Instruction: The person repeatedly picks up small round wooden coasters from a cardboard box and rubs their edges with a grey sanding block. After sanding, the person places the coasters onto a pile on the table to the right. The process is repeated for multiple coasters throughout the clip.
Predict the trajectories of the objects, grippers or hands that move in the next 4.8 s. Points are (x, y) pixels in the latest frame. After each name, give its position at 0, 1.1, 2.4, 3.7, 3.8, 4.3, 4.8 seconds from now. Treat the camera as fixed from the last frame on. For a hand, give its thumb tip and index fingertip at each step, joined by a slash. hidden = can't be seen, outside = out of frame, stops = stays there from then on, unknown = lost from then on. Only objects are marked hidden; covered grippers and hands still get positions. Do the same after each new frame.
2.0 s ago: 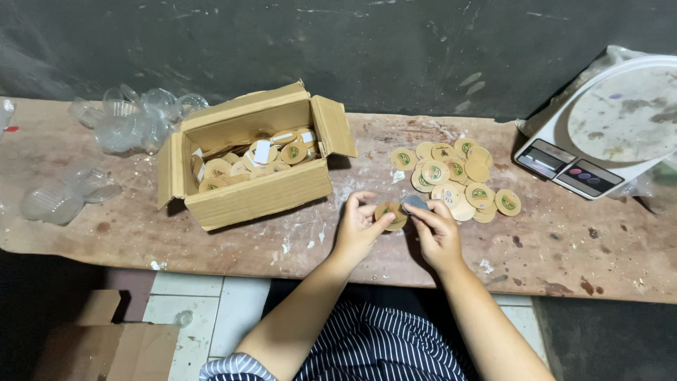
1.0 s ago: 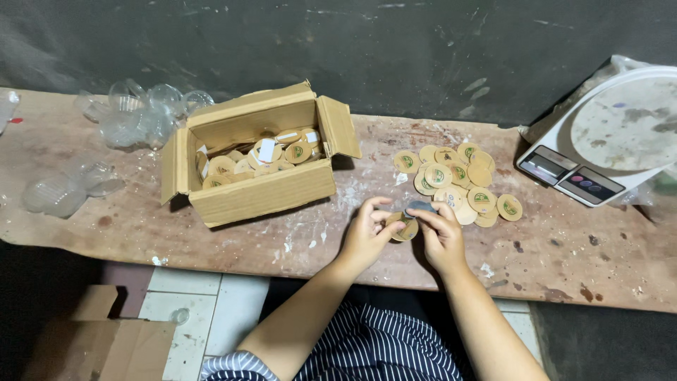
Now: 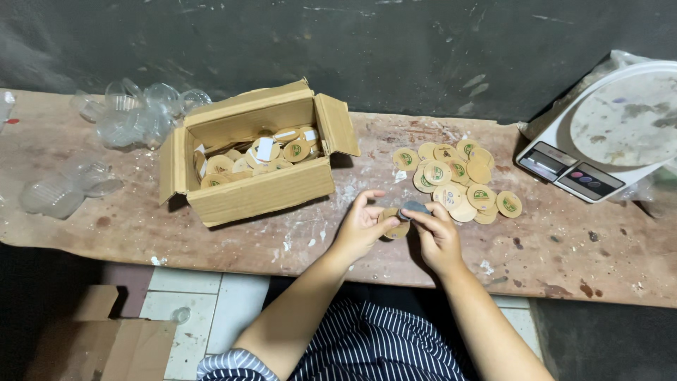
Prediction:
round wooden coaster with green logo: (395, 223) (388, 219) (388, 216) (383, 216) (384, 217) (386, 218) (387, 222)
left hand: (397, 221)/(383, 194) (395, 219)/(386, 195) (397, 221)/(378, 202) (393, 215)/(375, 203) (394, 217)/(377, 205) (396, 220)/(380, 207) (396, 226)/(384, 209)

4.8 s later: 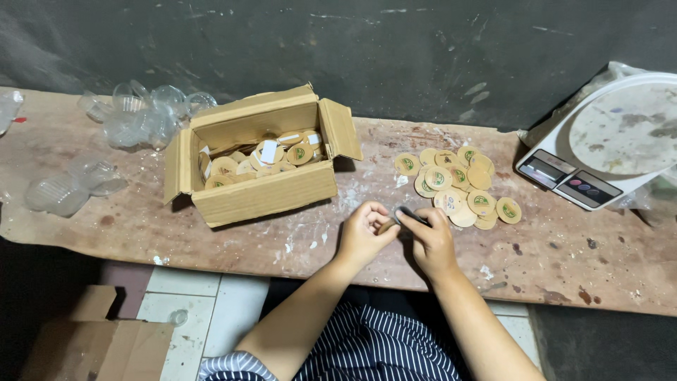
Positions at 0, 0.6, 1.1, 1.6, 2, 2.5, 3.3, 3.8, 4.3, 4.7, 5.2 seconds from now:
grey sanding block: (410, 214) (413, 211) (400, 230) (430, 201) (414, 209) (496, 194) (530, 206) (522, 198) (519, 196) stops
round wooden coaster with green logo: (387, 225) (387, 223) (384, 226) (385, 223) (389, 218) (434, 205) (512, 183) stops
left hand: (396, 229)/(385, 213) (392, 222)/(384, 219) (394, 224)/(385, 216) (392, 222)/(397, 219) (398, 220)/(396, 221) (389, 222)/(378, 201) (266, 144)/(267, 148) (268, 166)/(257, 140) (248, 151)/(251, 142) (253, 149)/(252, 144) (265, 161)/(257, 161)
right hand: (413, 220)/(397, 216) (419, 220)/(403, 215) (405, 238)/(386, 236) (420, 216)/(422, 196) (408, 223)/(406, 211) (483, 191)/(497, 181) (526, 207)/(537, 196) (518, 204)/(527, 192) stops

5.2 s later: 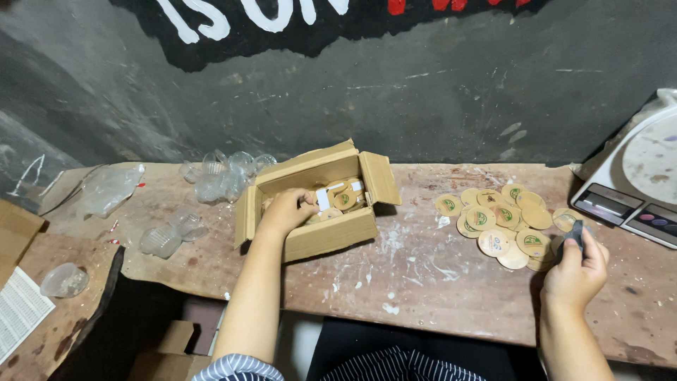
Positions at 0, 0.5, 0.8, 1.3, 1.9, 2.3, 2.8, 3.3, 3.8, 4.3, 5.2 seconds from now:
grey sanding block: (574, 234) (553, 229) (497, 198) (455, 202) (444, 203) (446, 207) (443, 208) (442, 208) (443, 210) (461, 210) (440, 208)
round wooden coaster: hidden (315, 179) (408, 212) (424, 215) (424, 220) (423, 218) (421, 218) (421, 218) (430, 230) (422, 220) (417, 212)
left hand: (316, 209)/(309, 210) (321, 183)/(300, 177) (414, 212)/(409, 208) (431, 212)/(428, 211) (428, 214)/(427, 215) (430, 213)/(423, 213) (427, 216)/(427, 219) (426, 216)/(421, 219) (437, 231)/(428, 231) (433, 221)/(431, 219) (425, 209)/(422, 212)
right hand: (572, 242)/(581, 229) (544, 230)/(553, 217) (486, 207)/(488, 191) (458, 209)/(445, 207) (445, 213)/(438, 207) (443, 216)/(437, 210) (443, 220)/(434, 208) (445, 221)/(434, 209) (447, 219)/(434, 212) (460, 208)/(453, 204) (433, 220)/(428, 209)

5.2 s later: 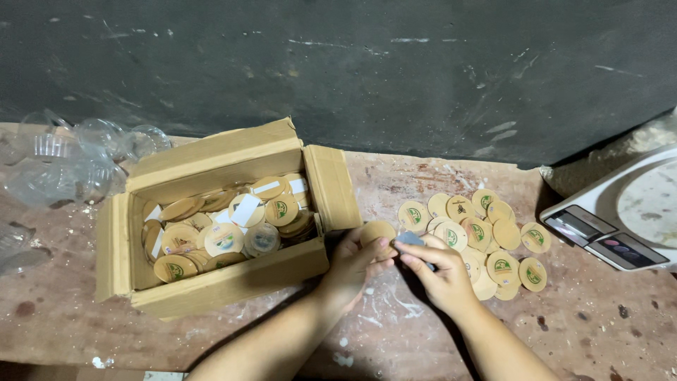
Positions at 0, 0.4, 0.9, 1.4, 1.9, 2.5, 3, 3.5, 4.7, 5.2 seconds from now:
grey sanding block: (410, 241) (416, 236) (417, 233) (411, 247) (438, 233) (424, 254) (425, 243) (421, 247) (426, 239) (446, 226)
round wooden coaster: (378, 237) (384, 245) (397, 266) (385, 238) (390, 241) (385, 242) (381, 231) (391, 235) (395, 244) (398, 247)
left hand: (389, 238)/(383, 236) (393, 251)/(398, 242) (407, 273)/(410, 267) (386, 240)/(376, 229) (392, 244)/(387, 222) (385, 244)/(382, 226) (382, 236)/(372, 221) (390, 240)/(386, 218) (392, 248)/(391, 227) (398, 249)/(399, 227)
right hand: (400, 256)/(395, 242) (413, 252)/(404, 241) (420, 246)/(412, 237) (404, 258)/(397, 251) (429, 247)/(424, 237) (427, 263)/(411, 257) (421, 251)/(414, 247) (417, 253)/(407, 250) (418, 250)/(412, 243) (442, 237)/(439, 227)

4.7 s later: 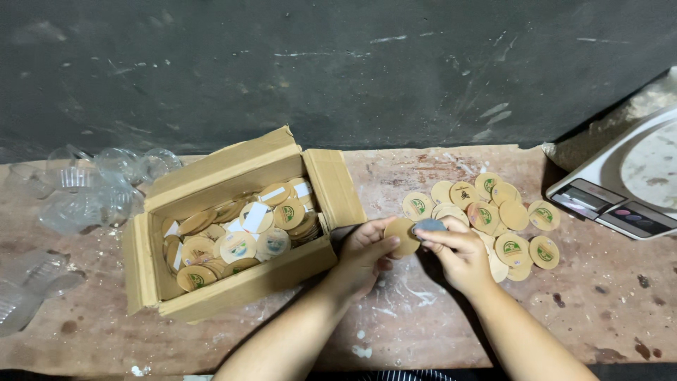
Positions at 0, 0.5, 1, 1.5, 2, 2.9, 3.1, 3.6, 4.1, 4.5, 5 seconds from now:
grey sanding block: (428, 228) (449, 213) (425, 227) (440, 227) (428, 228) (414, 228) (417, 224) (420, 229) (413, 231) (415, 236) (411, 239)
round wooden coaster: (402, 236) (404, 238) (400, 237) (397, 244) (398, 241) (398, 237) (422, 264) (401, 243) (417, 269) (399, 251) (415, 273)
left hand: (399, 240)/(396, 219) (403, 241)/(403, 219) (398, 241)/(393, 222) (394, 239)/(398, 222) (401, 237)/(399, 222) (402, 234)/(403, 225) (425, 261)/(426, 251) (403, 239)/(401, 231) (418, 267)/(414, 258) (409, 248)/(408, 244) (422, 274)/(419, 273)
right hand: (422, 239)/(416, 233) (447, 224)/(442, 215) (422, 238)/(415, 229) (445, 224)/(435, 220) (434, 228)/(429, 220) (418, 236)/(415, 231) (424, 229)/(422, 223) (428, 234)/(424, 228) (421, 233)/(416, 230) (419, 245)/(414, 245) (418, 244)/(412, 246)

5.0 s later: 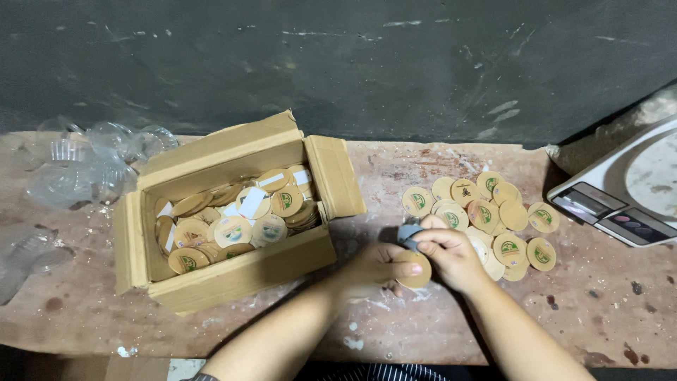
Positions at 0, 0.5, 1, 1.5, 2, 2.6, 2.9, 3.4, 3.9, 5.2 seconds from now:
grey sanding block: (409, 235) (407, 237) (411, 237) (402, 238) (401, 240) (445, 220) (441, 221) (417, 225) (413, 234) (417, 229)
round wooden coaster: (411, 269) (408, 269) (402, 258) (409, 270) (410, 272) (398, 238) (399, 234) (390, 230) stops
left hand: (418, 270)/(416, 269) (416, 270)/(412, 267) (409, 260)/(406, 260) (416, 275)/(414, 272) (415, 276)/(409, 276) (406, 237)/(403, 227) (409, 240)/(404, 232) (399, 233)/(396, 231) (396, 234)/(394, 232) (397, 231)/(390, 229)
right hand: (417, 240)/(410, 242) (415, 243)/(406, 247) (417, 244)/(411, 249) (408, 244)/(402, 251) (408, 246)/(402, 253) (447, 220)/(445, 203) (437, 228)/(433, 214) (412, 237)/(404, 224) (413, 246)/(402, 234) (425, 241)/(408, 227)

